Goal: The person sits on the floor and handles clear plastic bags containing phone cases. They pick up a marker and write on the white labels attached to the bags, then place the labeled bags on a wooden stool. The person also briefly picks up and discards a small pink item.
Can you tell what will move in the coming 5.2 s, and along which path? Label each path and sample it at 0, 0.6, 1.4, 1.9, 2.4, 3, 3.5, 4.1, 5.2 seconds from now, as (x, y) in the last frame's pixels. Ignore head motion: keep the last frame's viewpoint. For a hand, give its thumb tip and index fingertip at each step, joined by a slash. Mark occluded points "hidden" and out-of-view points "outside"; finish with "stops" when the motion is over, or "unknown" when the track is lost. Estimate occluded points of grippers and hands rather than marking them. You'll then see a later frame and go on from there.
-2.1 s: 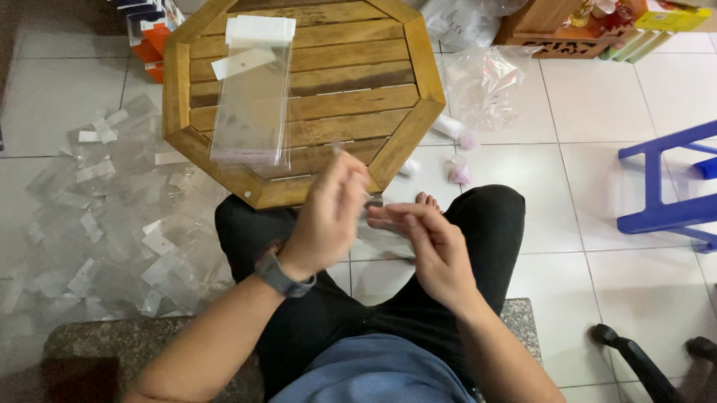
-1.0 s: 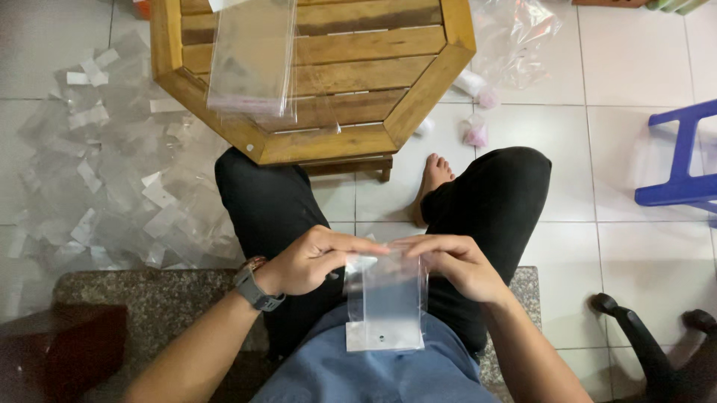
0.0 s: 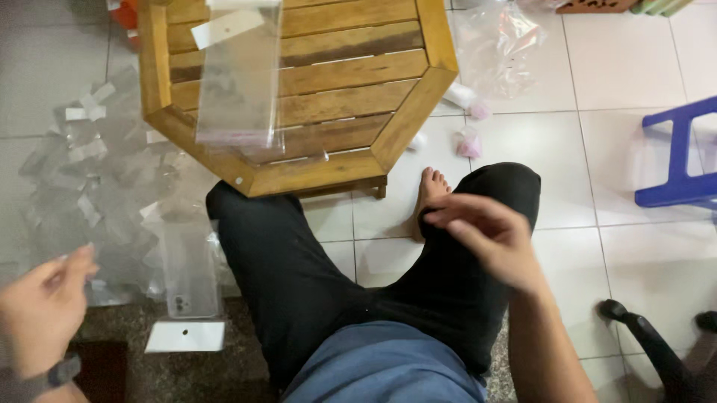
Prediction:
small pink plastic bag: (467, 144) (467, 144) (531, 64) (514, 142) (498, 152) (467, 184) (489, 195) (470, 196) (467, 201)
left hand: (73, 260)/(77, 276) (340, 270)/(320, 308) (429, 183)/(419, 217) (543, 171)/(534, 210) (470, 183)/(485, 184) (448, 197)/(467, 197) (477, 228)/(483, 207) (468, 230)/(468, 225) (460, 201)/(463, 193)
right hand: (453, 224)/(443, 201) (487, 170)/(500, 159) (547, 72)/(550, 53) (527, 150)/(532, 138) (503, 180)/(503, 167) (452, 218)/(471, 209) (491, 202)/(495, 218) (474, 206)/(481, 213) (459, 214)/(459, 221)

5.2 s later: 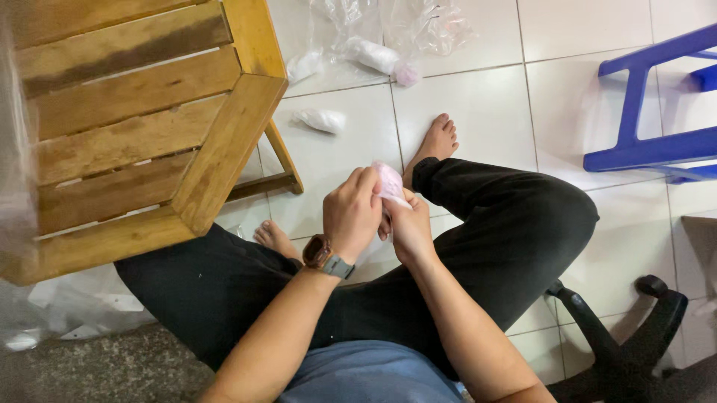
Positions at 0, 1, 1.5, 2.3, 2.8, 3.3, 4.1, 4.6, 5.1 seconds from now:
small pink plastic bag: (389, 184) (408, 166) (478, 113) (453, 119) (440, 130) (430, 132) (376, 143) (363, 180) (362, 154)
small pink wad: (406, 75) (406, 75) (406, 75) (441, 114) hidden hidden hidden hidden hidden
left hand: (375, 190)/(375, 183) (393, 176)/(391, 170) (406, 108)/(405, 78) (454, 121)/(457, 110) (436, 124)/(441, 108) (427, 131)/(423, 120) (380, 134)/(369, 127) (360, 178)/(357, 171) (261, 221)/(264, 223)
right hand: (383, 197)/(382, 205) (403, 174)/(399, 178) (482, 117)/(476, 114) (451, 131)/(455, 131) (440, 133)/(435, 140) (435, 128)/(431, 137) (380, 159)/(382, 150) (364, 144)/(331, 164) (344, 141)/(347, 141)

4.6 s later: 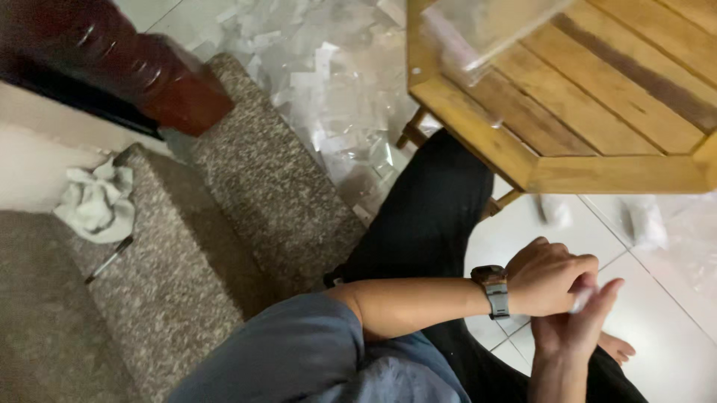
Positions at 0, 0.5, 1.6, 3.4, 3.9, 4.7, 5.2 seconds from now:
small pink plastic bag: (581, 298) (605, 285) (530, 125) outside outside (685, 303) outside
stack of clear bags with white headers: (493, 28) (493, 28) (503, 10) (253, 177) stops
white wrapped bundle: (555, 209) (555, 209) (555, 209) (555, 209) (555, 209) (620, 240) outside
small white wrapped bundle: (592, 169) (592, 169) (592, 169) (592, 169) (592, 169) (592, 169) (603, 179)
left hand: (583, 294)/(585, 287) (547, 242)/(537, 243) (480, 32)/outside unknown
right hand: (625, 284)/(575, 260) (609, 262)/(607, 264) (510, 135)/(514, 111) outside outside (689, 277)/(692, 280) outside

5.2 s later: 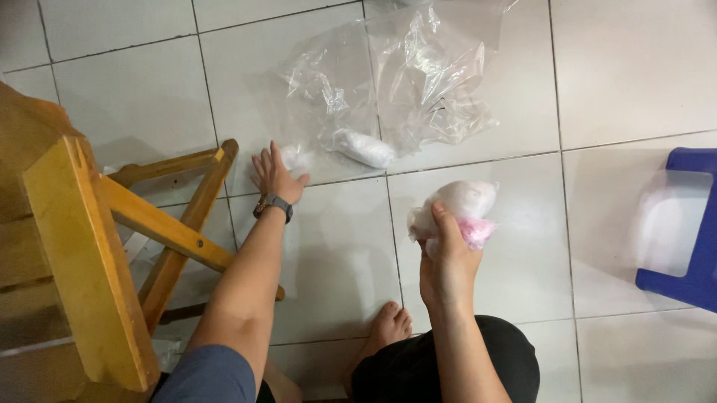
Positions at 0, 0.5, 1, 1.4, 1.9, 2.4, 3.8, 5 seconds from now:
small pink plastic bag: (475, 232) (474, 222) (261, 151) (234, 109) outside outside hidden outside
white wrapped bundle: (459, 204) (453, 191) (191, 152) (87, 135) hidden hidden hidden outside
large white wrapped bundle: (364, 148) (381, 153) (382, 266) outside outside outside outside outside
small white wrapped bundle: (291, 160) (376, 180) (388, 291) outside outside outside hidden outside
left hand: (314, 166)/(281, 130) (378, 191)/(377, 161) (396, 255)/(369, 236) outside outside outside outside outside
right hand: (441, 207)/(448, 196) (442, 193)/(447, 182) (213, 192)/(207, 155) (190, 135)/(195, 117) (44, 67)/outside outside outside outside

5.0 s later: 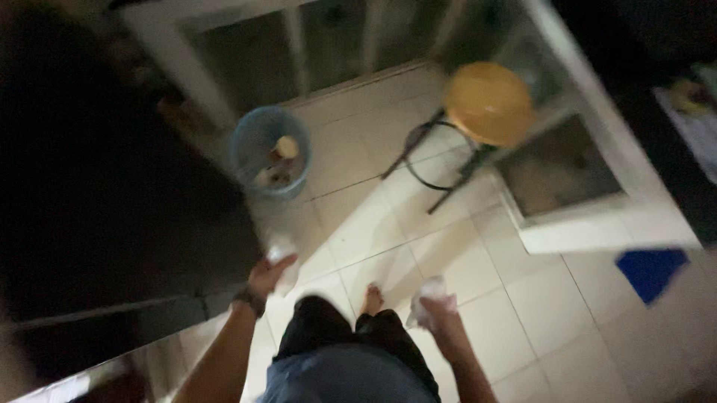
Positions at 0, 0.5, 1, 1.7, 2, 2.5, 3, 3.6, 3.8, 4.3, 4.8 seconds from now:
white wrapped bundle: (429, 300) (366, 236) (284, 168) hidden hidden hidden hidden hidden hidden hidden hidden
large white wrapped bundle: (280, 251) (265, 187) (269, 174) hidden hidden hidden hidden hidden hidden hidden hidden
small white wrapped bundle: (286, 279) (275, 202) hidden hidden hidden hidden hidden hidden hidden hidden hidden
red paper cup: (286, 148) (286, 148) (286, 148) (289, 178) (276, 176) (280, 175) (280, 175) hidden hidden hidden hidden
left hand: (298, 255)/(284, 268) (282, 175)/(278, 188) (279, 170)/(262, 176) (282, 174)/(278, 165) (278, 168)/(274, 170) (333, 250)/(326, 249) outside outside outside outside outside
right hand: (422, 309)/(421, 300) (363, 228)/(365, 236) (263, 168)/(285, 169) (281, 179)/(301, 168) (289, 166)/(294, 160) (340, 196)/(340, 195) (307, 287)/(304, 284) outside outside outside outside

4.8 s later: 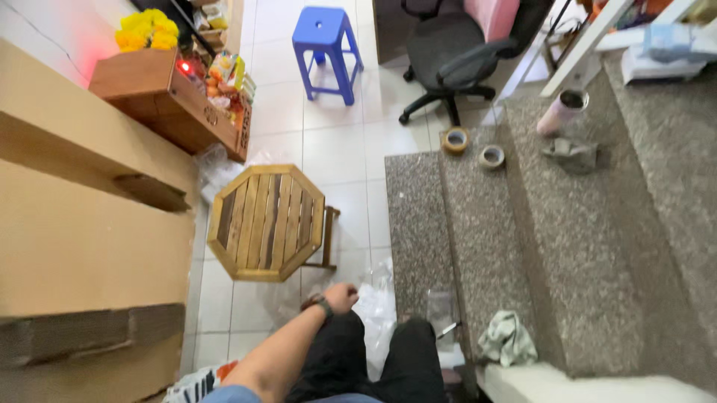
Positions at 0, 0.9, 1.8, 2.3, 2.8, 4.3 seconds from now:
flattened cardboard box: (149, 191) (149, 191) (150, 195) (149, 185) (149, 173) (270, 225)
left hand: (367, 292)/(363, 288) (241, 251)/(244, 258) unknown
right hand: (449, 348)/(446, 336) (283, 100)/(281, 101) (125, 190)/(119, 186) unknown

